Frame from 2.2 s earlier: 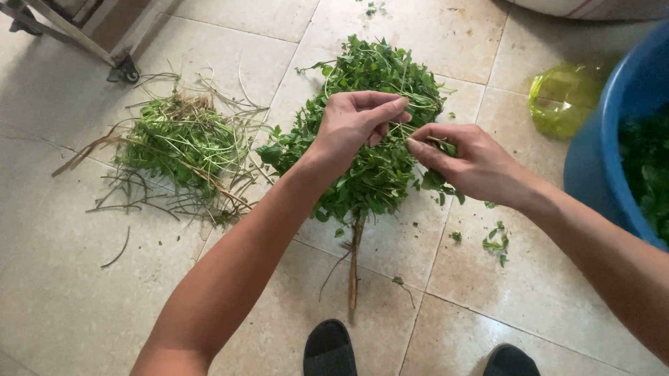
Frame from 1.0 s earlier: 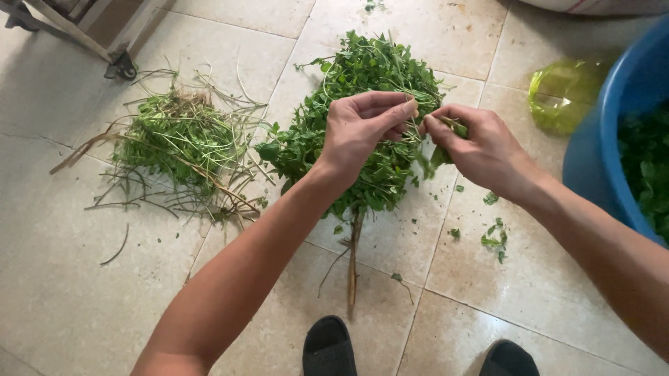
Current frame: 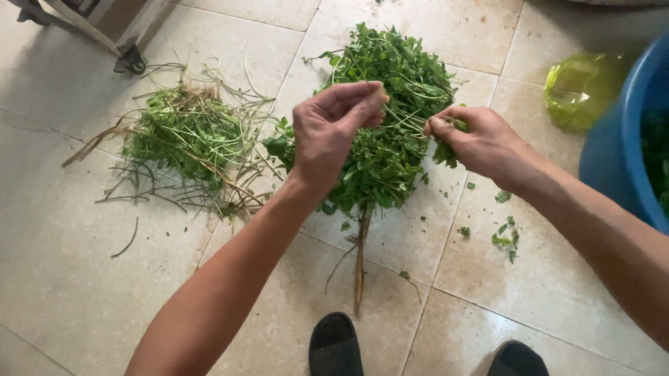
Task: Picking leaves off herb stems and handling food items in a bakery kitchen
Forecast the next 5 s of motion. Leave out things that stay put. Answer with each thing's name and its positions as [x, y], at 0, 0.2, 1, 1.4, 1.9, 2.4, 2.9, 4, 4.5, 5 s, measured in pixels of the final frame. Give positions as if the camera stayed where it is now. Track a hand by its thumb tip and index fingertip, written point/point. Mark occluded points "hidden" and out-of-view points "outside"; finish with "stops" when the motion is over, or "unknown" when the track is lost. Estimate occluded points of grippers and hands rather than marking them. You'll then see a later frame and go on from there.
handful of picked green leaves: [447, 141] [479, 153] [503, 177] [502, 161] [455, 130] [452, 146] [444, 151] [452, 149] [448, 141] [461, 144]
thin green herb stem: hidden hidden [330, 82] [355, 82] [418, 112] [394, 104] [408, 111] [384, 82] [379, 97] [351, 106]
left hand: [375, 93]/[369, 81] [260, 91]/[252, 81] [326, 95]/[329, 103] [353, 80]/[351, 75] [400, 125]/[406, 119] [393, 112]/[386, 108] [404, 109]/[396, 105] [393, 83]/[385, 86] [390, 102]/[381, 97] [321, 92]/[317, 76]
right hand: [433, 125]/[428, 136] [468, 116]/[457, 124] [485, 143]/[475, 151] [475, 130]/[465, 142] [426, 119]/[426, 125] [425, 133]/[416, 130] [425, 129]/[420, 141] [423, 123]/[413, 121] [422, 122]/[416, 130] [446, 117]/[435, 120]

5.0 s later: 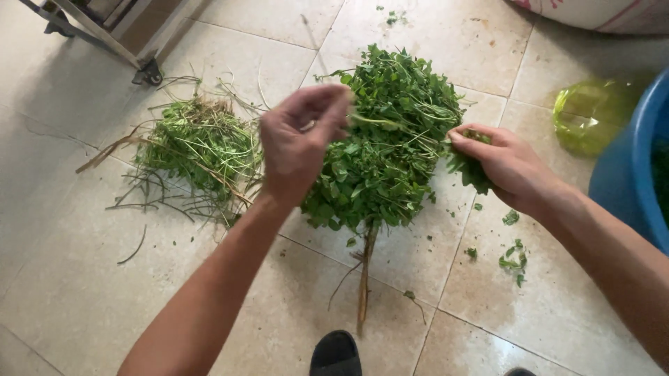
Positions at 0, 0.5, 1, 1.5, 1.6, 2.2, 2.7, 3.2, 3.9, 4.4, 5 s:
handful of picked green leaves: [470, 165] [513, 166] [509, 177] [466, 178] [462, 184] [484, 199] [496, 205] [502, 211] [484, 170] [486, 175] [474, 190]
thin green herb stem: hidden hidden [405, 139] [422, 138] [430, 139] [289, 114] hidden hidden hidden hidden hidden
thin green herb stem: hidden hidden hidden hidden hidden hidden hidden [435, 124] [444, 153] [433, 155] [445, 157]
left hand: [338, 104]/[335, 88] [338, 141]/[338, 134] [391, 138]/[394, 141] [418, 134]/[414, 125] [433, 138]/[428, 126] [306, 125]/[291, 117] [383, 139]/[387, 135] [429, 134]/[432, 132] [435, 161]/[438, 154] [429, 147]/[423, 139] [439, 145]/[428, 129]
right hand: [457, 137]/[446, 139] [496, 132]/[491, 140] [485, 145]/[471, 152] [444, 147]/[433, 152] [436, 155]/[428, 157] [463, 162]/[456, 169] [475, 172]/[470, 187] [471, 178]/[467, 189] [452, 146]/[455, 159] [454, 154]/[449, 164] [458, 154]/[449, 163]

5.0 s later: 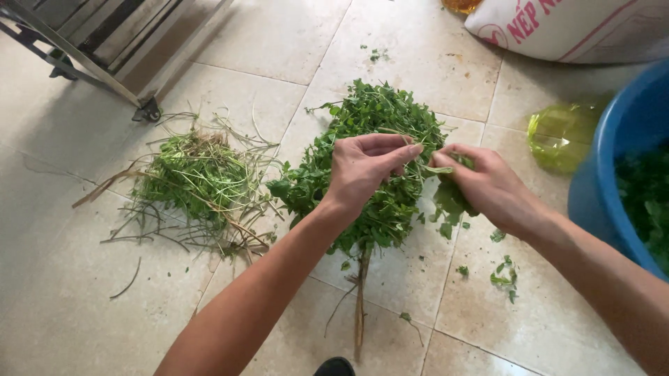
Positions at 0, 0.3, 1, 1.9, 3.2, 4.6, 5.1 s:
handful of picked green leaves: [454, 190] [450, 190] [452, 193] [490, 206] [442, 188] hidden hidden
thin green herb stem: [424, 162] [420, 156] [394, 128] hidden hidden hidden hidden
left hand: [417, 151]/[407, 137] [417, 154]/[409, 141] [401, 133]/[393, 127] [238, 164]/[215, 153] [416, 148]/[413, 141] unknown
right hand: [436, 158]/[429, 167] [429, 164]/[425, 175] [431, 170]/[428, 183] [470, 177]/[467, 184] [410, 168]/[408, 169] outside outside

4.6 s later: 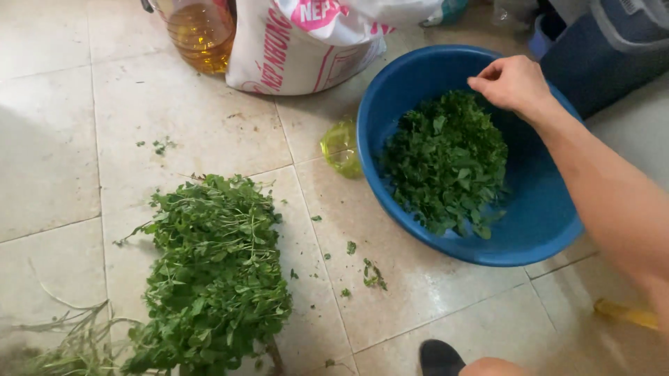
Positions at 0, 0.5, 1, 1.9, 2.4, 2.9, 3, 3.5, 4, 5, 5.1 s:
right hand: [474, 83]/[484, 84] outside outside unknown

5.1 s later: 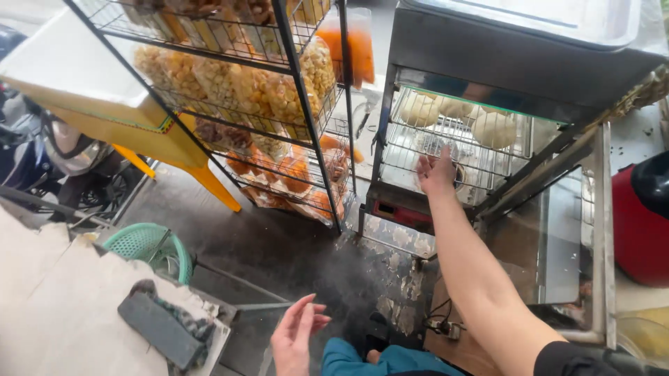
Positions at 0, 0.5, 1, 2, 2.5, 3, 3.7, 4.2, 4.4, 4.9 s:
white steamed bun: hidden hidden [482, 134] [505, 258] outside hidden hidden hidden hidden hidden
wire steamer rack: [439, 167] [439, 167] [448, 180] [473, 167] hidden hidden hidden hidden hidden hidden
left hand: [308, 312]/[312, 298] [456, 147]/[448, 160] [416, 201]/[418, 208] [443, 170]/[449, 174] unknown
right hand: [450, 145]/[432, 154] [476, 179]/[472, 177] [463, 154]/[500, 142] [504, 281]/[514, 253] outside unknown

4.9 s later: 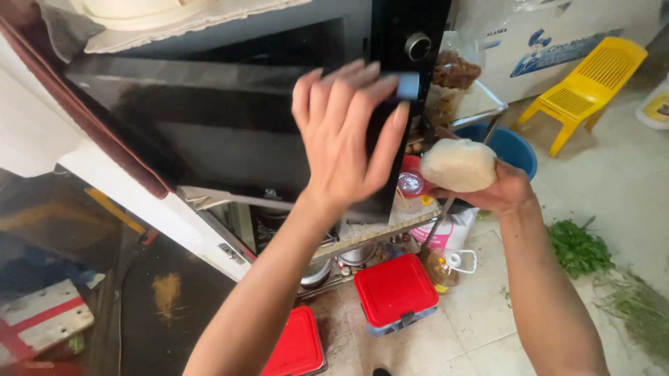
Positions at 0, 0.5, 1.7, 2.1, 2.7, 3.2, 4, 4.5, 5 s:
white steamed bun: [458, 165] [314, 70] hidden hidden hidden hidden hidden hidden hidden
black microwave door: [240, 136] [236, 201] hidden hidden hidden hidden hidden hidden hidden
left hand: [409, 117]/[395, 79] [275, 310]/[260, 312] [284, 219]/[262, 210] outside unknown
right hand: [496, 163]/[438, 134] [305, 91]/[332, 32] unknown

